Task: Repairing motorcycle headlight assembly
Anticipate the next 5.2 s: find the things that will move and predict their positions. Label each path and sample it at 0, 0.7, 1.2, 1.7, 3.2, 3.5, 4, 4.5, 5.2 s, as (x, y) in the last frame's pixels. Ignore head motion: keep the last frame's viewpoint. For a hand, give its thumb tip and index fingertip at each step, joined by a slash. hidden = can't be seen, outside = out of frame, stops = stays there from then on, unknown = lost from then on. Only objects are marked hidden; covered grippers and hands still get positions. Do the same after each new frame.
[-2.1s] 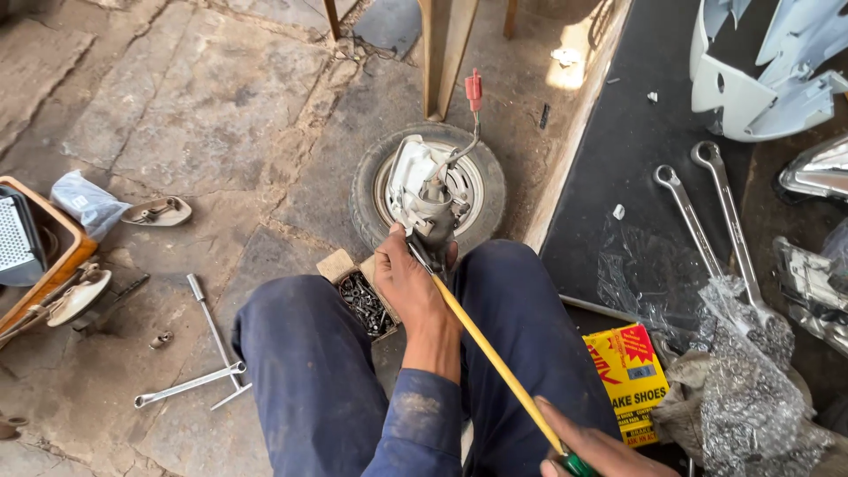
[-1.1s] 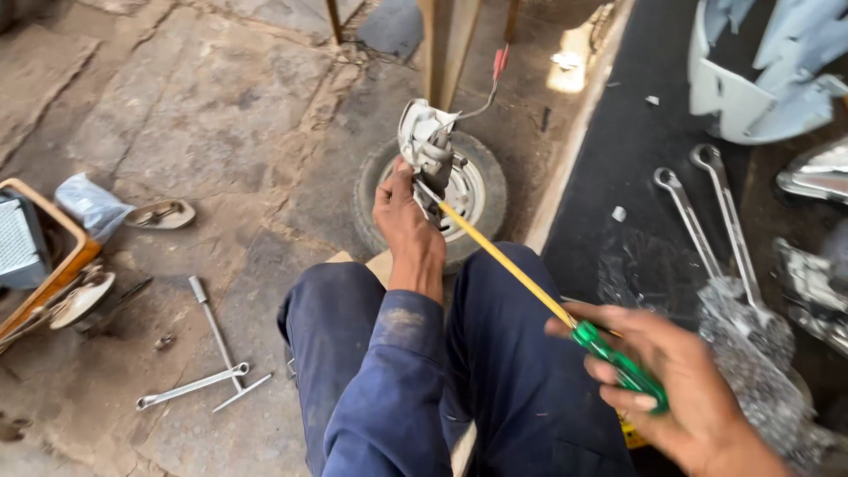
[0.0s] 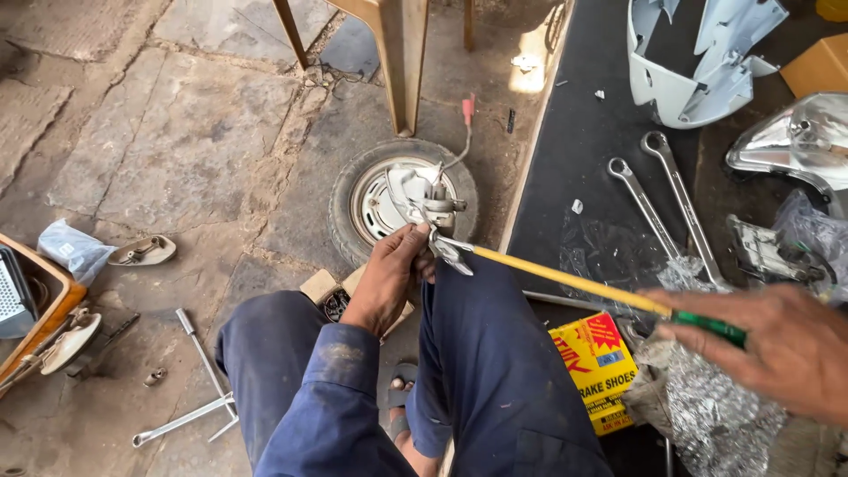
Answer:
long yellow screwdriver with green handle: (596, 288) (609, 284) (610, 268) (612, 259) (630, 292) (633, 298) (635, 306) (651, 320) (656, 366)
white lamp housing with red connector: (431, 212) (433, 215) (430, 222) (429, 217) (457, 228) (456, 230) (453, 227) (458, 231) (471, 247)
left hand: (422, 222)/(425, 247) (425, 246)/(426, 272) (424, 250)/(423, 277) (419, 252)/(419, 273) (436, 257)/(430, 279) (436, 256)/(437, 278) (435, 254)/(439, 272) (451, 263)/(452, 291) (466, 284)/(461, 317)
right hand: (666, 332)/(641, 297) (697, 288)/(687, 294) (698, 293)/(680, 258) (688, 300)/(704, 260) (717, 326)/(724, 307) (739, 307)/(729, 301) (712, 342)/(711, 291) (759, 380)/(740, 365) (760, 393)/(768, 408)

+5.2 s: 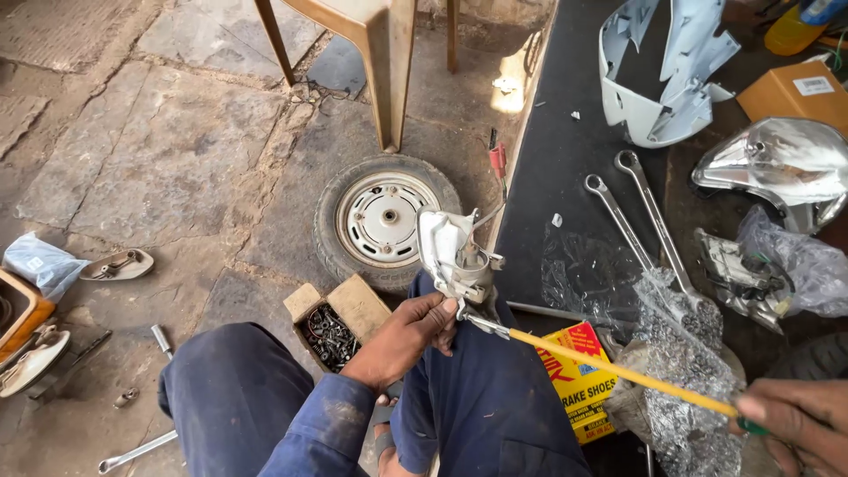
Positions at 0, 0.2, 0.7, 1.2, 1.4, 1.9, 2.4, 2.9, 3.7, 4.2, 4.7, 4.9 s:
long yellow screwdriver with green handle: (643, 379) (651, 376) (653, 383) (649, 386) (657, 390) (653, 402) hidden hidden (598, 412) stops
white lamp housing with red connector: (458, 262) (460, 262) (460, 260) (458, 266) (458, 269) (461, 271) (463, 280) (461, 305) (489, 284) (499, 290) stops
left hand: (454, 299)/(449, 332) (458, 303)/(453, 333) (458, 301)/(453, 331) (456, 307)/(451, 337) (455, 309)/(449, 341) (458, 311)/(452, 342) (468, 320)/(460, 353) (485, 355)/(488, 380) (491, 279)/(482, 305) (501, 287)/(485, 280) (485, 300)/(487, 281) (490, 298)/(487, 283)
right hand: (743, 405)/(751, 420) (730, 414)/(737, 397) (782, 426)/(785, 412) (768, 445)/(745, 414) (758, 433)/(749, 414) (760, 458)/(762, 434) unknown

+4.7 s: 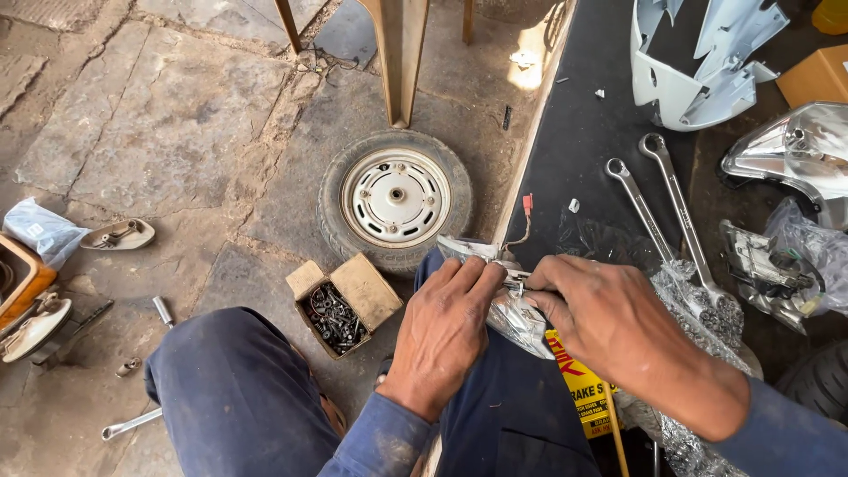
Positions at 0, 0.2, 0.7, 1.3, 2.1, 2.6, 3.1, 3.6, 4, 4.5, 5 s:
white lamp housing with red connector: (506, 291) (505, 294) (504, 295) (509, 304) (509, 309) (509, 308) (516, 311) (503, 304) (491, 296) (446, 325) (488, 292)
left hand: (496, 299)/(499, 279) (500, 298)/(498, 282) (492, 299)/(498, 278) (496, 311)/(501, 289) (505, 310)/(504, 293) (506, 308)/(507, 288) (491, 317)/(514, 290) (484, 320)/(499, 291) (466, 301)/(458, 291) (386, 271)/(443, 263) (440, 291)/(475, 267)
right hand: (531, 302)/(538, 289) (529, 305)/(538, 287) (524, 299)/(532, 295) (525, 312)/(534, 301) (537, 319)/(538, 301) (558, 307)/(555, 294) (555, 304)/(555, 278) (497, 340)/(513, 286) (495, 353)/(528, 295) (545, 355)/(545, 333) (507, 362)/(551, 276)

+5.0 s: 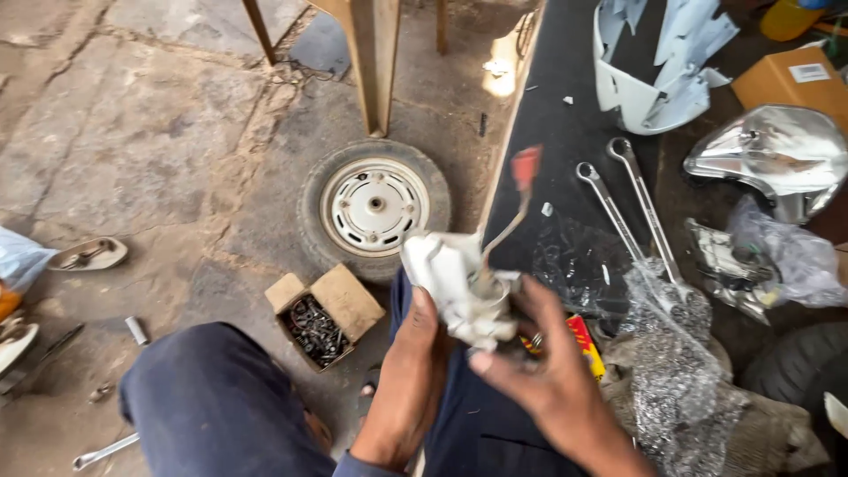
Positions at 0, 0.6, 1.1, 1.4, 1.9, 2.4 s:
white lamp housing with red connector: (461, 289) (647, 207) (656, 216) stops
bubble wrap sheet: (676, 378) (676, 378) (713, 360) (664, 348) (699, 365) (699, 365)
left hand: (415, 289)/(451, 266) (443, 330)/(434, 307) (457, 318)/(456, 302) (500, 346)/(491, 319) (544, 393)/(531, 367) (577, 380)/(572, 363)
right hand: (482, 355)/(524, 272) (605, 271)/(662, 241) (632, 438)/(625, 412) (613, 430)/(612, 412) (524, 315)/(529, 308) (729, 255)/(766, 235)

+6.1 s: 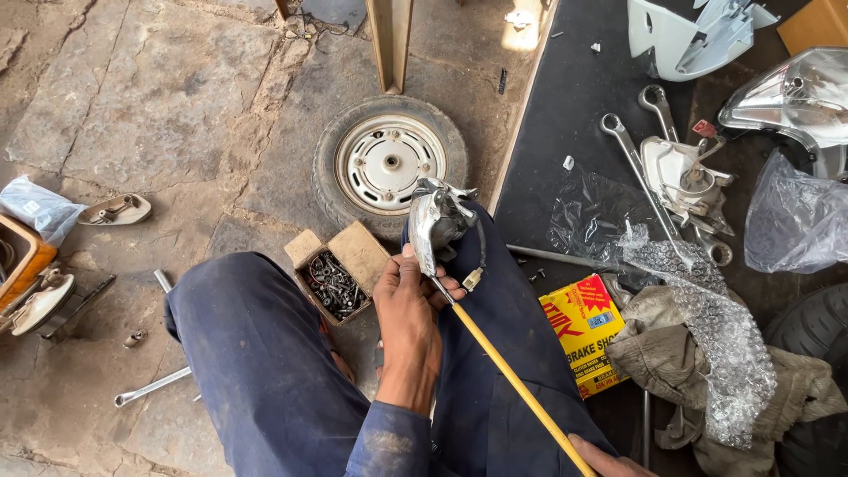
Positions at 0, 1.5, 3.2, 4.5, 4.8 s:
long yellow screwdriver with green handle: hidden (537, 249) (625, 293) stops
clear lamp housing with black tape: (437, 223) (398, 182) (431, 186) (440, 177) (466, 184)
left hand: (406, 247)/(427, 256) (394, 201)/(401, 229) (431, 211)/(441, 242) (431, 226)/(423, 242) (480, 361)/(407, 308)

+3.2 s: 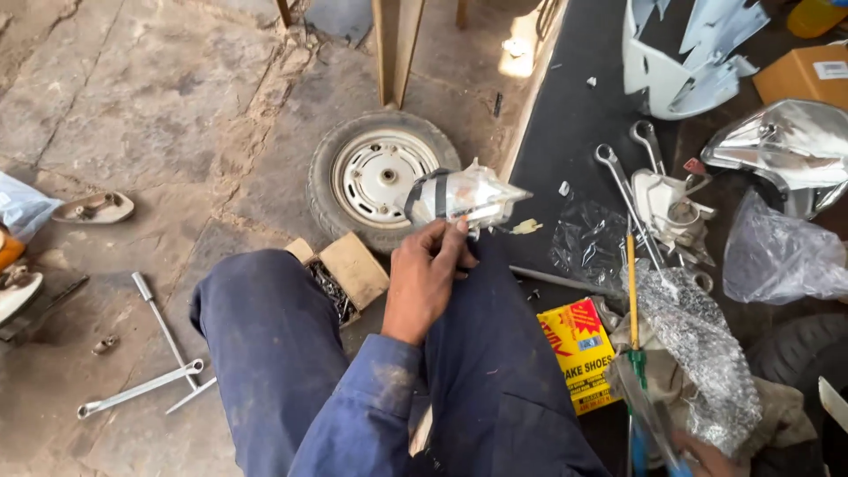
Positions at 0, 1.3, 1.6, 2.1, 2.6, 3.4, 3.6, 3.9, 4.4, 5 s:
long yellow screwdriver with green handle: (633, 318) (633, 318) (633, 318) (633, 318) (633, 318) (633, 318) (633, 318) (634, 299) (604, 300) (530, 301)
clear lamp housing with black tape: (464, 199) (470, 191) (491, 200) (476, 213) (484, 182) (470, 176) (476, 188) (467, 172) (468, 192) (465, 195)
blue-handled pliers: hidden (475, 305) (470, 294) (441, 309) (449, 274) (406, 238) (409, 245) (398, 232) (406, 253) (407, 254)
left hand: (463, 222)/(469, 252) (461, 236)/(449, 252) (502, 368)/(427, 315) (451, 364)/(421, 313) (464, 296)/(432, 301) (409, 270)/(390, 274) (417, 277)/(395, 285) (410, 260)/(383, 281) (410, 296)/(395, 298) (411, 292)/(391, 298)

